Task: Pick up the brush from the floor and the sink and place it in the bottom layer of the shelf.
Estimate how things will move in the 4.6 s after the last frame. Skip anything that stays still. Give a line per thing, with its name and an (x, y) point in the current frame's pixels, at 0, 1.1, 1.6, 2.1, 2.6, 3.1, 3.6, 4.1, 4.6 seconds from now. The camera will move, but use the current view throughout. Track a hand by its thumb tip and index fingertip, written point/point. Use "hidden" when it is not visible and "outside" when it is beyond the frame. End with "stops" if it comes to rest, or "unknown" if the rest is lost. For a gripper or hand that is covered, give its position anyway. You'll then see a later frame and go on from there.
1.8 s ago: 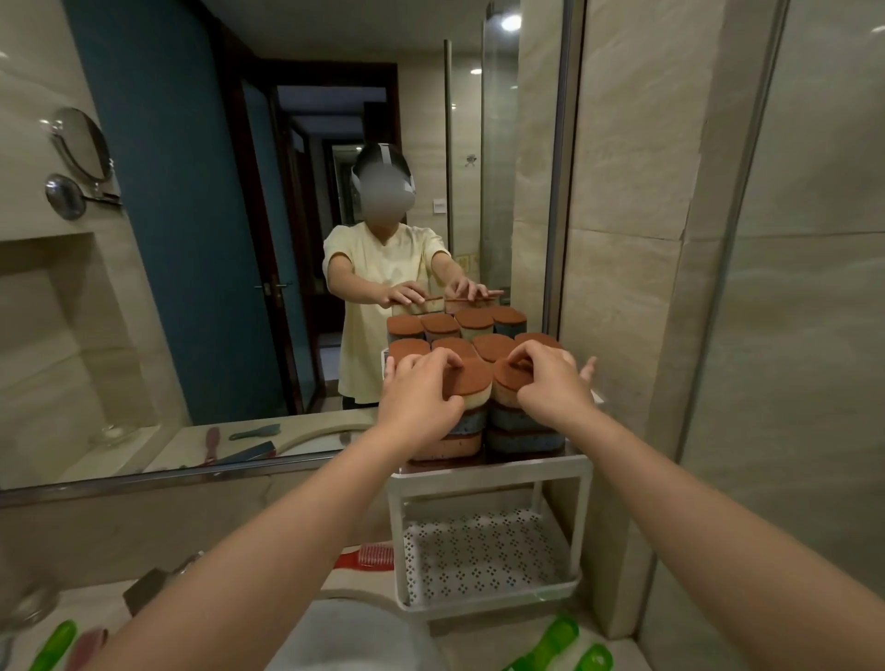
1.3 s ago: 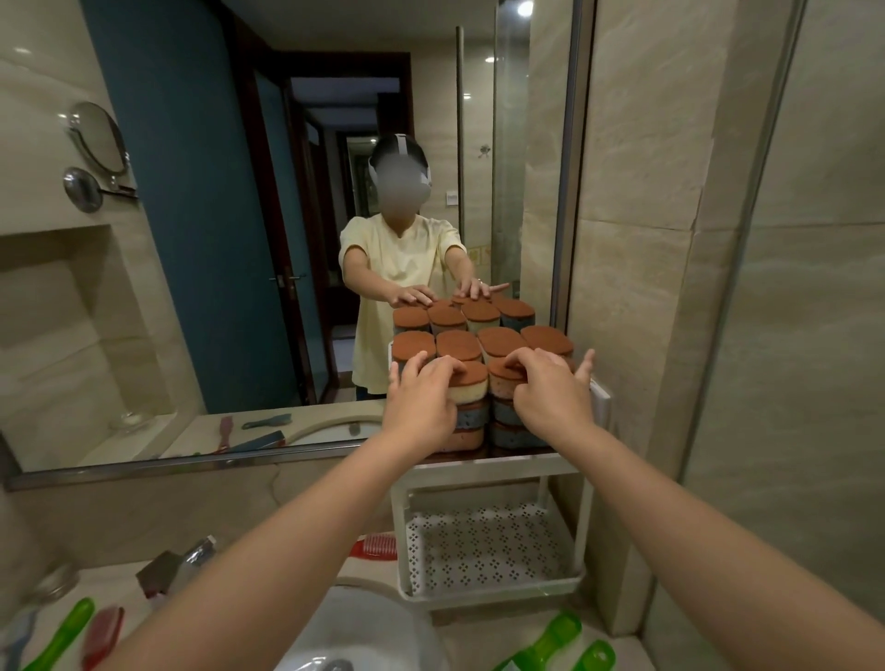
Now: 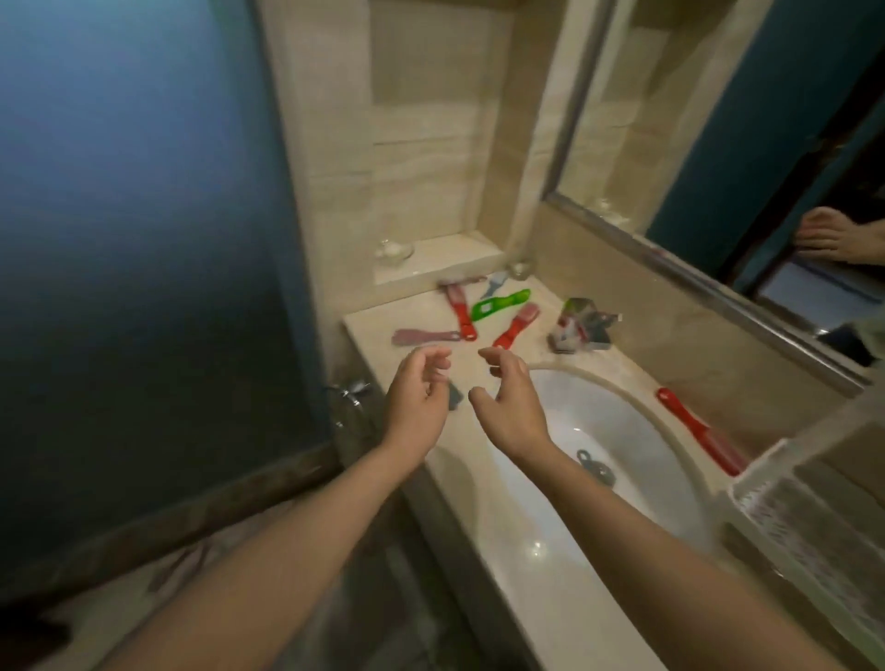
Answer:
mint green scrub brush: hidden (174, 591) (174, 591) (174, 591) (175, 599) (144, 633) (141, 649) (136, 642) (126, 617)
mint green scrub brush: hidden hidden (182, 626) (182, 626) (182, 626) (182, 626) (181, 636) (168, 605) (153, 584)
left hand: (437, 384)/(453, 352) (22, 583)/(35, 550) (103, 628)/(108, 604) (161, 628)/(159, 616) (174, 602)/(169, 599) (145, 625)/(141, 625) (145, 633)/(151, 634) (133, 630)/(143, 629) (120, 606)/(133, 605)
right hand: (474, 385)/(479, 349) (114, 541)/(124, 509) (163, 589)/(166, 569) (185, 603)/(194, 587) (187, 604)/(187, 594) (173, 621)/(174, 626) (185, 635)/(178, 629) (171, 610)/(169, 617) (159, 587)/(156, 597)

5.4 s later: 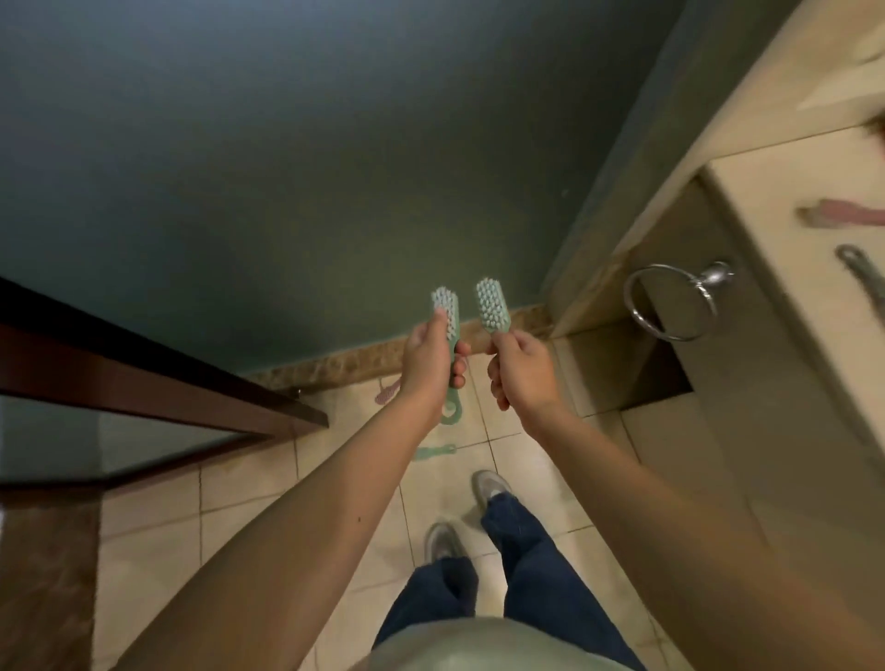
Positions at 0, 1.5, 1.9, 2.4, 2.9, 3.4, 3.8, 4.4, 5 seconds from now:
mint green scrub brush: (448, 346) outside outside outside outside outside outside outside outside
mint green scrub brush: (498, 324) outside outside outside outside outside outside outside outside
left hand: (441, 311)/(454, 324) outside outside outside outside outside outside outside outside
right hand: (498, 338)/(489, 352) outside outside outside outside outside outside outside outside

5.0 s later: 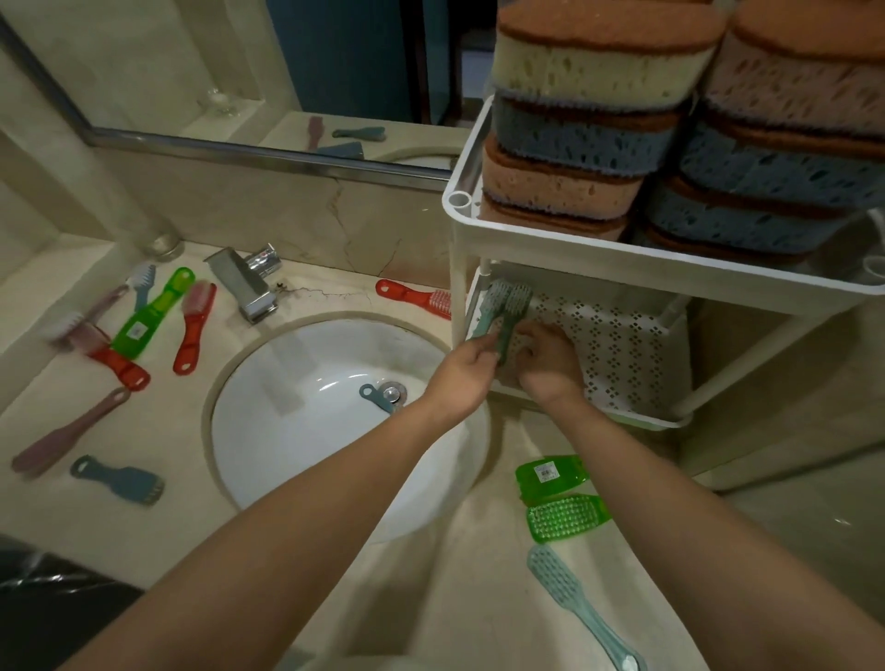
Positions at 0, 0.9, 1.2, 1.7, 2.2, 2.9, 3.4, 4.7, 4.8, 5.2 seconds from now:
left hand: (485, 356)/(496, 336) (40, 656)/(58, 621) outside outside outside outside outside outside outside outside
right hand: (525, 351)/(513, 332) (120, 609)/(106, 580) outside outside outside outside outside outside outside outside

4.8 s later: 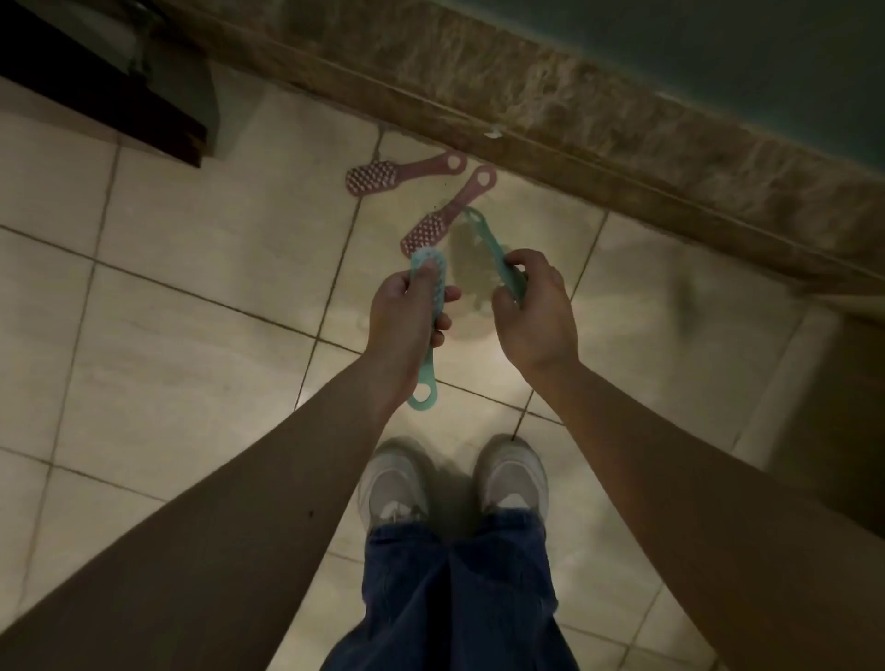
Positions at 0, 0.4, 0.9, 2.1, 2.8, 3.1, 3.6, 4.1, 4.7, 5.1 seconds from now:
mint green scrub brush: (427, 325) (449, 403) hidden hidden hidden hidden hidden hidden hidden hidden
mint green scrub brush: (498, 257) (560, 395) hidden hidden hidden hidden hidden hidden hidden hidden
left hand: (429, 264)/(439, 275) (469, 308)/(484, 329) unknown
right hand: (501, 287)/(508, 254) (516, 396)/(531, 369) unknown

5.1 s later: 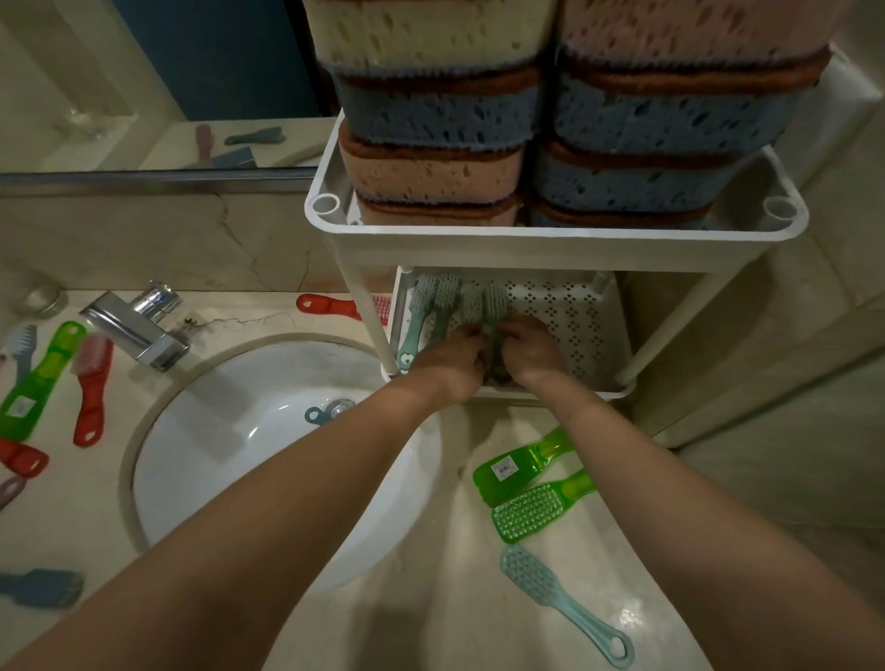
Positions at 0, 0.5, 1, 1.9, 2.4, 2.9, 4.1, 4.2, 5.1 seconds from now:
left hand: (482, 353)/(491, 338) (475, 351)/(481, 315) (446, 370)/(466, 339) outside/(33, 645) outside outside outside outside outside
right hand: (506, 341)/(489, 335) (495, 330)/(487, 311) (493, 349)/(477, 321) (123, 602)/(81, 603) outside outside outside outside outside

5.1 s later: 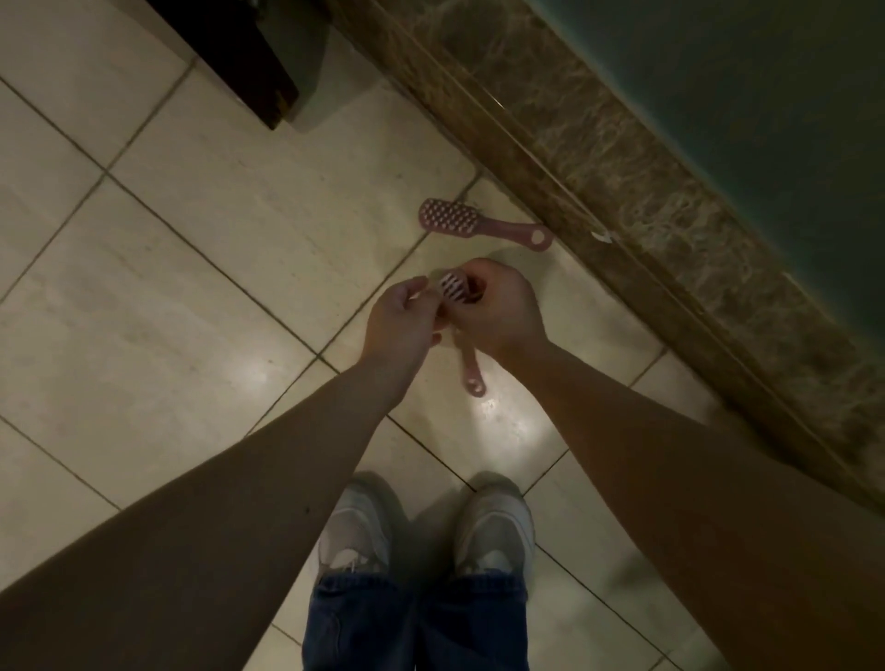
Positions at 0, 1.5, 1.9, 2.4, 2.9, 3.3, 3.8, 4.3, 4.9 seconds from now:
dusty pink scrub brush: (463, 329) (339, 421) hidden hidden hidden hidden hidden hidden hidden
dusty pink scrub brush: (484, 226) (469, 371) hidden hidden hidden hidden hidden hidden hidden
left hand: (433, 288)/(436, 283) (239, 357)/(370, 422) unknown
right hand: (434, 297)/(446, 292) (435, 413)/(450, 376) unknown

